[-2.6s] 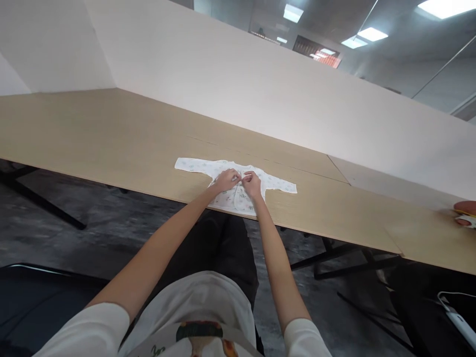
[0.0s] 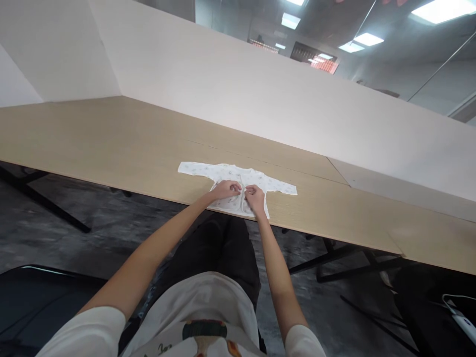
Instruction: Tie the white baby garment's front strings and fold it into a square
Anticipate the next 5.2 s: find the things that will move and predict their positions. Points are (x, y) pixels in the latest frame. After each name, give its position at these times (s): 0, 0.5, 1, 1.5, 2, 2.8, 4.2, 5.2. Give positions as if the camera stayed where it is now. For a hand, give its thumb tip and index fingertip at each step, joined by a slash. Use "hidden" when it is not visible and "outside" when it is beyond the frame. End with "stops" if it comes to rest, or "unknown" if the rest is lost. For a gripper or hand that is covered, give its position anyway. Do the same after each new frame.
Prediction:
left hand: (239, 193)/(240, 191) (239, 192)/(239, 193) (241, 174)/(242, 174) (241, 174)/(244, 173) (241, 174)/(243, 173) (241, 174)/(243, 172) (236, 177)/(240, 176) (239, 182)/(242, 178)
right hand: (248, 194)/(245, 189) (240, 177)/(241, 178) (247, 176)/(243, 175) (247, 177)/(243, 174) (249, 175)/(242, 173) (247, 176)/(244, 174) (247, 178)/(241, 177) (245, 183)/(243, 178)

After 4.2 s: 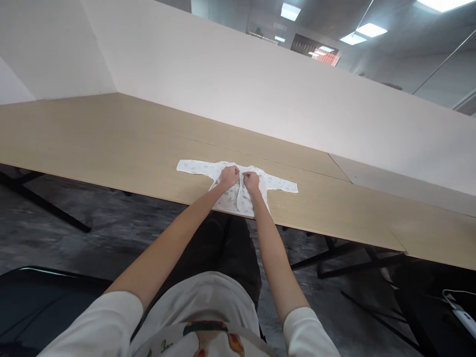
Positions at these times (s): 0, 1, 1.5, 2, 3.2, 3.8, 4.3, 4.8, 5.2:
left hand: (235, 175)/(239, 174) (238, 180)/(241, 176) (238, 182)/(241, 177) (239, 178)/(240, 175) (237, 180)/(240, 176) (235, 188)/(240, 190) (239, 191)/(241, 191) (240, 190)/(240, 191) (240, 189)/(241, 186)
right hand: (247, 176)/(241, 175) (245, 181)/(243, 176) (247, 181)/(246, 174) (245, 181)/(244, 172) (246, 181)/(242, 178) (240, 186)/(242, 180) (245, 189)/(246, 183) (244, 190)/(243, 185) (242, 192)/(240, 185)

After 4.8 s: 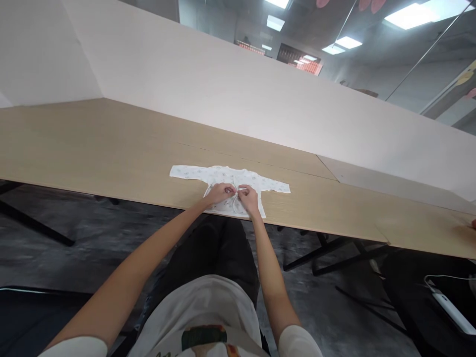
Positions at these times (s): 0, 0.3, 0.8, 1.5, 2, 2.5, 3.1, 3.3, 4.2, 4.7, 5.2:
white patterned baby garment: (233, 191) (233, 191) (232, 191) (233, 192) (234, 192) (234, 150) (230, 189) stops
left hand: (235, 193)/(235, 194) (235, 192)/(236, 189) (231, 194)/(233, 194) (228, 186)/(231, 181) (195, 167)/(193, 166) (186, 135)/(184, 135) (171, 181)/(173, 182) (174, 177)/(173, 176) (172, 175)/(168, 176) (171, 176)/(168, 179) (175, 171)/(175, 172)
right hand: (239, 192)/(237, 188) (237, 195)/(235, 188) (238, 195)/(235, 193) (249, 182)/(245, 181) (266, 177)/(267, 179) (280, 153)/(284, 157) (285, 205)/(282, 201) (289, 204)/(285, 199) (267, 174)/(265, 168) (233, 182)/(231, 177) (179, 257)/(179, 250)

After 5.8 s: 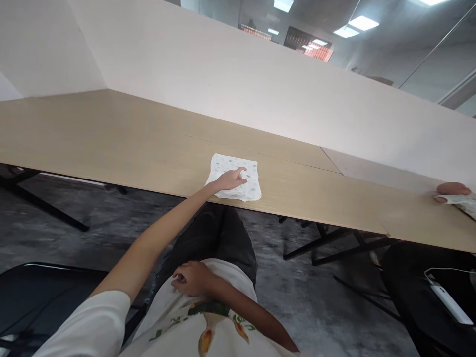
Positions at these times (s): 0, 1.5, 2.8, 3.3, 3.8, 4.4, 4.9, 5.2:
white patterned baby garment: (234, 178) (236, 170) (235, 173) (235, 173) (235, 174) (235, 174) (249, 132) (236, 169)
left hand: (246, 180)/(247, 171) (211, 154)/(214, 155) (201, 157)/(205, 156) (214, 163)/(214, 160) (215, 166)/(215, 162) (215, 166)/(215, 164) (214, 97)/(211, 96) (219, 133)/(210, 128)
right hand: (169, 289)/(168, 285) (265, 165)/(262, 165) (272, 169)/(266, 173) (259, 170)/(259, 168) (257, 174)/(257, 171) (256, 173)/(259, 174) (298, 112)/(290, 120) (271, 151)/(279, 154)

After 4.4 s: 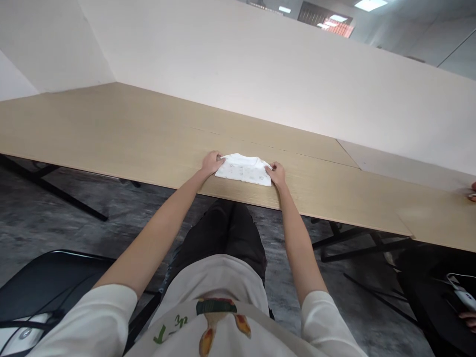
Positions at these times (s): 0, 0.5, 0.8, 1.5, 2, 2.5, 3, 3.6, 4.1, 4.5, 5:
white patterned baby garment: (244, 170) (260, 124) (245, 164) (246, 178) stops
left hand: (224, 161)/(224, 158) (223, 85)/(219, 85) (228, 126)/(218, 121) (195, 151)/(186, 150) (208, 151)/(210, 147) (245, 160)/(245, 162) (246, 161)/(247, 164) (249, 167)/(249, 167) (247, 170)/(248, 170) (244, 171)/(249, 169) (249, 170)/(250, 168)
right hand: (266, 168)/(269, 169) (317, 100)/(306, 110) (283, 144)/(291, 148) (301, 174)/(299, 173) (281, 163)/(276, 160) (251, 161)/(247, 161) (253, 162)/(249, 162) (257, 161)/(256, 157) (252, 170)/(247, 168) (254, 169)/(250, 166) (252, 168)/(252, 164)

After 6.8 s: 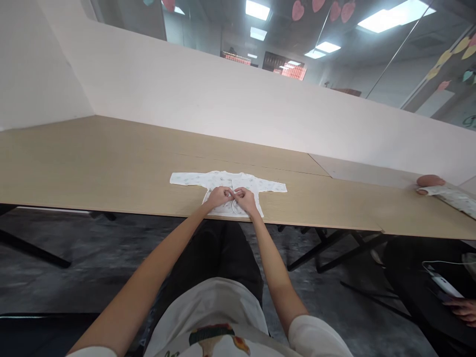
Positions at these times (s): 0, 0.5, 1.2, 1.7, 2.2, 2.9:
left hand: (233, 197)/(233, 196) (230, 195)/(233, 195) (230, 196)/(232, 197) (232, 179)/(234, 176) stops
right hand: (235, 196)/(234, 193) (241, 195)/(239, 190) (240, 180)/(237, 183) (240, 182)/(236, 181) stops

